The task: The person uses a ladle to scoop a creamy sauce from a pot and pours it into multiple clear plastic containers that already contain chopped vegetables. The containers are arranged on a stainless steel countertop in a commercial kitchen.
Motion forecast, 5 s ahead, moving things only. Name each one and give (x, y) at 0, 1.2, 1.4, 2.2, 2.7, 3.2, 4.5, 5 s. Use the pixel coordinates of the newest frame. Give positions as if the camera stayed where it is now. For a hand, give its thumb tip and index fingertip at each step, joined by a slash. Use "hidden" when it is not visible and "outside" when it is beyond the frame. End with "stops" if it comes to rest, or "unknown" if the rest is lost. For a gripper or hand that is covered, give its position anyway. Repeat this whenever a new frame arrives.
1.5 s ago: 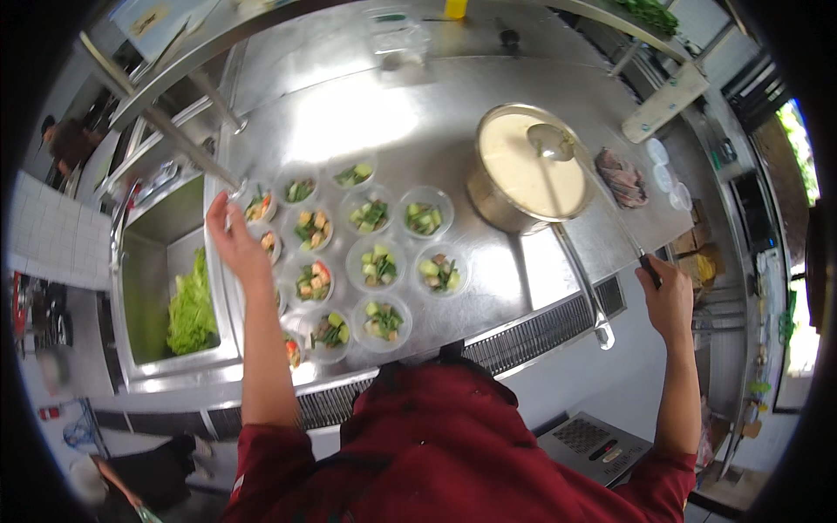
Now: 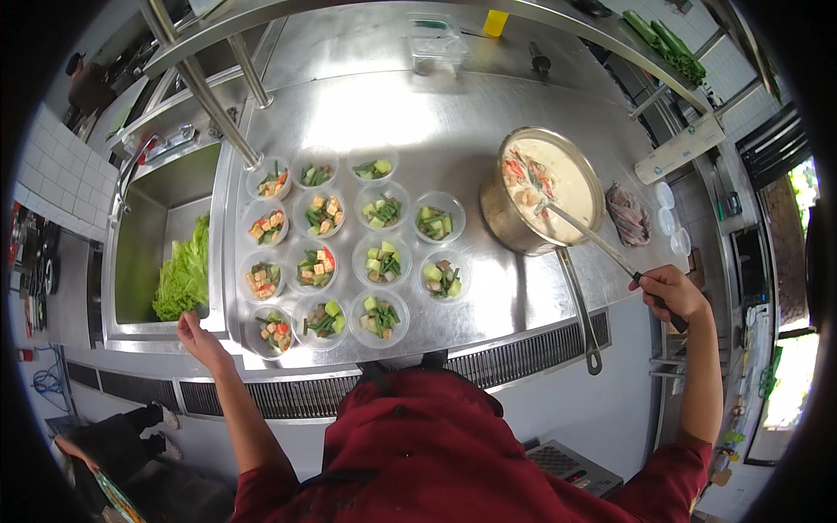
long metal ladle with black grip: (588, 234) (600, 241) (592, 252) (565, 261) (597, 254) (581, 199) (400, 342) (400, 334)
left hand: (184, 315)/(187, 313) (187, 279)/(188, 273) (189, 276)/(190, 272) (192, 270)/(194, 265) (201, 283)/(201, 278) (211, 357)/(212, 355) (339, 348)/(320, 325) (337, 343)/(319, 321)
right hand: (641, 282)/(635, 293) (639, 310)/(630, 319) (629, 321)/(623, 329) (599, 354)/(601, 354) (627, 325)/(618, 333) (657, 288)/(647, 290) (480, 404)/(484, 391) (481, 399)/(485, 384)

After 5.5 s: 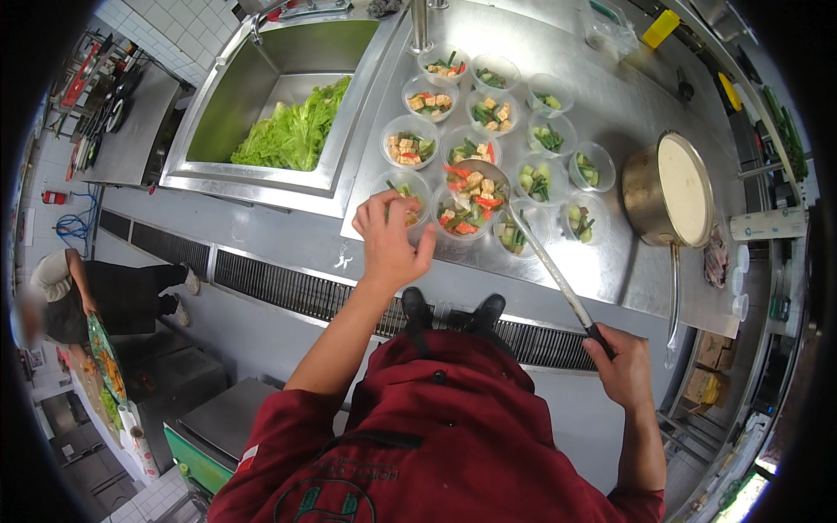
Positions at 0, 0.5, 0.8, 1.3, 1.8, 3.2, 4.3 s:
long metal ladle with black grip: (539, 252) (535, 254) (538, 253) (562, 247) (569, 280) (583, 283) (583, 285)
left hand: (429, 229)/(417, 206) (457, 229)/(461, 200) (449, 228)/(456, 202) (420, 220)/(412, 208) (502, 258)/(512, 231) (489, 233)/(504, 203) (512, 246)/(503, 233)
right hand: (588, 346)/(594, 334) (587, 344)/(587, 341) (589, 344)/(585, 346) (604, 341)/(597, 343) (600, 377)/(601, 375) (611, 381)/(620, 365) (607, 380)/(608, 378)

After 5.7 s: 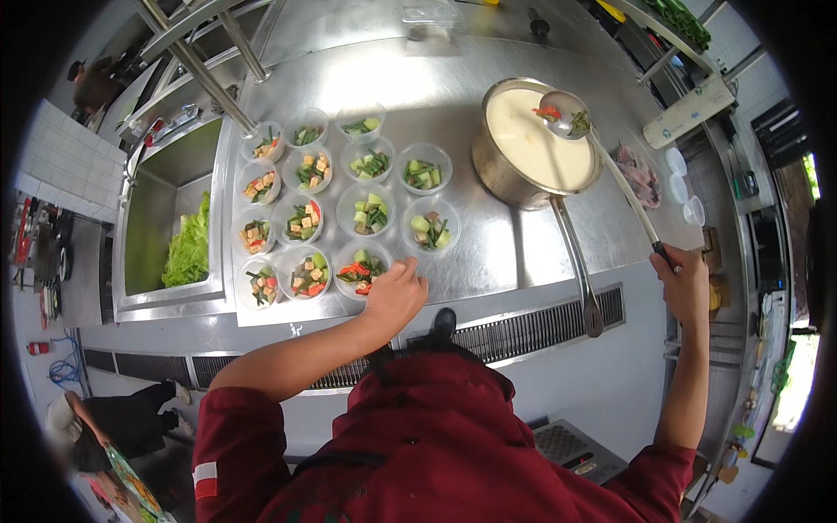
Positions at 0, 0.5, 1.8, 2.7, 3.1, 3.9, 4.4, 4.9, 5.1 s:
long metal ladle with black grip: (615, 174) (572, 145) (601, 192) (611, 194) (596, 201) (583, 219) (591, 216) (565, 194) (491, 216)
left hand: (413, 289)/(409, 286) (504, 256)/(509, 243) (430, 234)/(434, 204) (417, 220)/(419, 197) (412, 216)/(413, 195) (392, 207)/(393, 190) (304, 191)/(300, 177) (312, 194)/(308, 178) (321, 205)/(320, 185)
right hand: (656, 258)/(659, 251) (630, 194)/(633, 180) (646, 235)/(641, 248) (651, 253)/(655, 272) (645, 275)/(645, 283) (629, 299)/(631, 303) (635, 300)/(634, 317) (628, 291)/(623, 300) (569, 298)/(568, 305)

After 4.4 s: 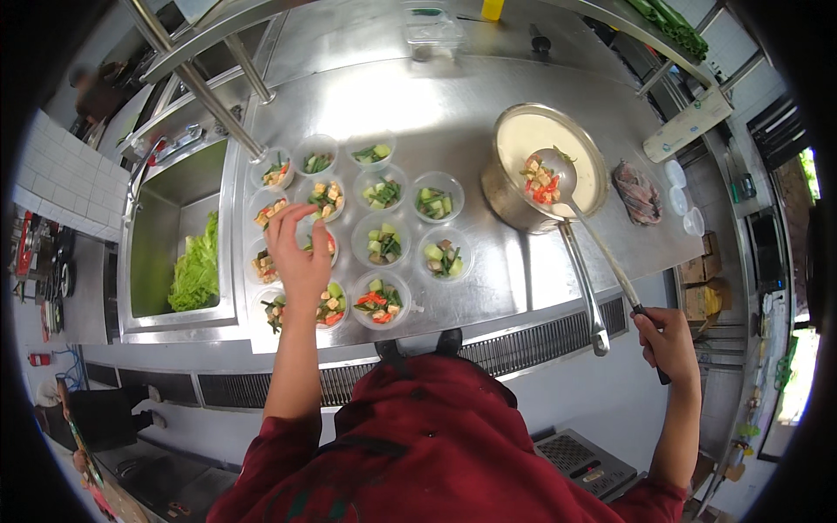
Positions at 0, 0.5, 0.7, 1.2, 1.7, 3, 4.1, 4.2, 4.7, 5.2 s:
long metal ladle with black grip: (596, 241) (573, 222) (503, 245) (461, 269) (465, 257) (510, 195) (600, 213) (602, 219) (608, 228) (616, 211)
left hand: (319, 224)/(315, 210) (327, 226)/(322, 210) (335, 236)/(333, 216) (365, 260)/(374, 229) (358, 253)/(367, 231) (307, 236)/(305, 219) (248, 247)/(248, 237) (240, 253)/(242, 242) (243, 247)/(245, 238) (253, 234)/(255, 224)
right hand: (639, 319)/(638, 334) (632, 313)/(628, 320) (578, 322)/(577, 327) (530, 334)/(536, 317) (533, 332)/(541, 323) (576, 284)/(576, 277) (645, 247)/(654, 247) (644, 247)/(655, 254) (650, 257)/(646, 270) (655, 259)/(662, 276)

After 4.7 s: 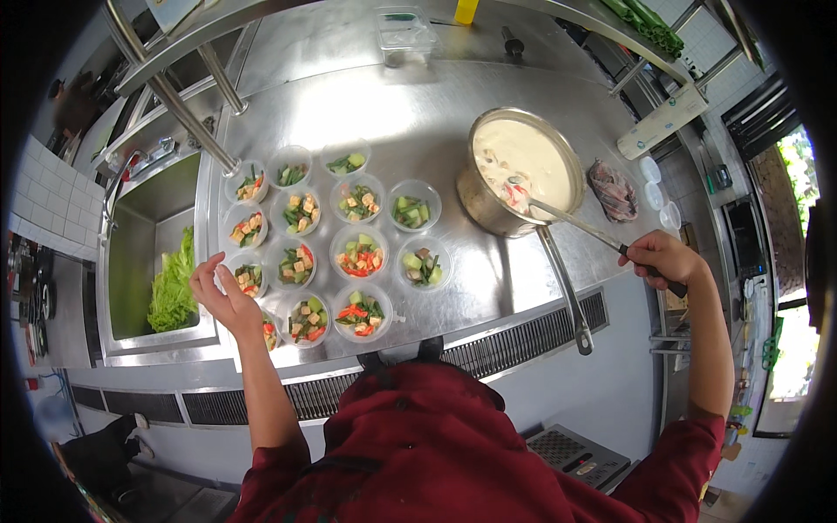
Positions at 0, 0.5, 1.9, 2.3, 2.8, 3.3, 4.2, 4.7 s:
long metal ladle with black grip: (586, 229) (593, 212) (568, 239) (570, 230) (507, 296) (495, 300) (504, 296) (487, 250)
left hand: (220, 266)/(221, 256) (229, 252)/(230, 241) (237, 254)/(242, 245) (253, 248)/(256, 240) (339, 250)/(335, 240) (380, 260)/(380, 245) (392, 276)/(407, 252) (359, 260)/(367, 235)
right hand: (629, 254)/(625, 268) (634, 257)/(642, 273) (615, 307)/(614, 310) (620, 314)/(615, 320) (568, 369)/(572, 361) (550, 375)/(554, 358) (549, 374)/(550, 370) (537, 322)/(544, 303)

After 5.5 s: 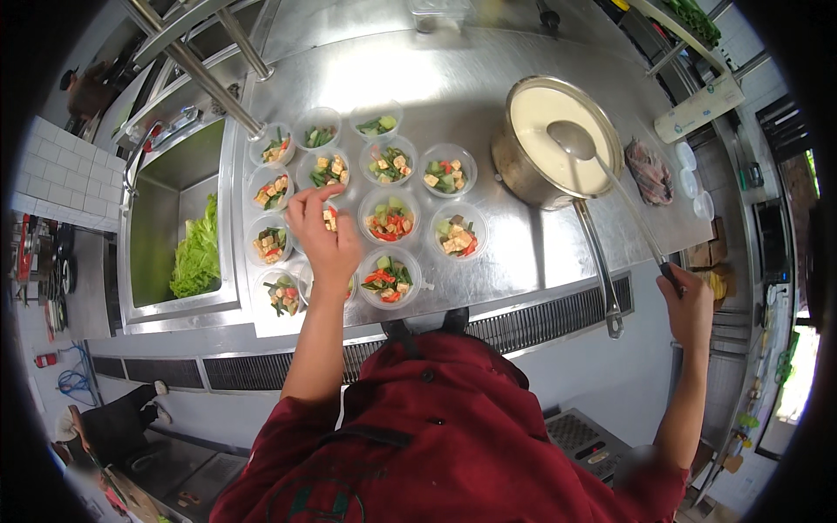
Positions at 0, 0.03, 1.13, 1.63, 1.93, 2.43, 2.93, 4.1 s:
long metal ladle with black grip: (619, 191) (619, 193) (624, 205) (623, 198) (627, 185) (634, 181) (616, 206) (644, 202)
left hand: (341, 213)/(340, 189) (338, 213)/(334, 191) (371, 290)/(363, 279) (377, 283)/(371, 271) (380, 282)/(374, 270) (384, 279)/(379, 269) (388, 276)/(383, 264) (572, 159)/(556, 147)
right hand: (662, 279)/(668, 263) (661, 278)/(667, 261) (646, 223)/(646, 236) (663, 233)/(656, 246) (668, 232)/(668, 246) (671, 237)/(669, 250) (661, 273)/(657, 285) (671, 274)/(660, 283)

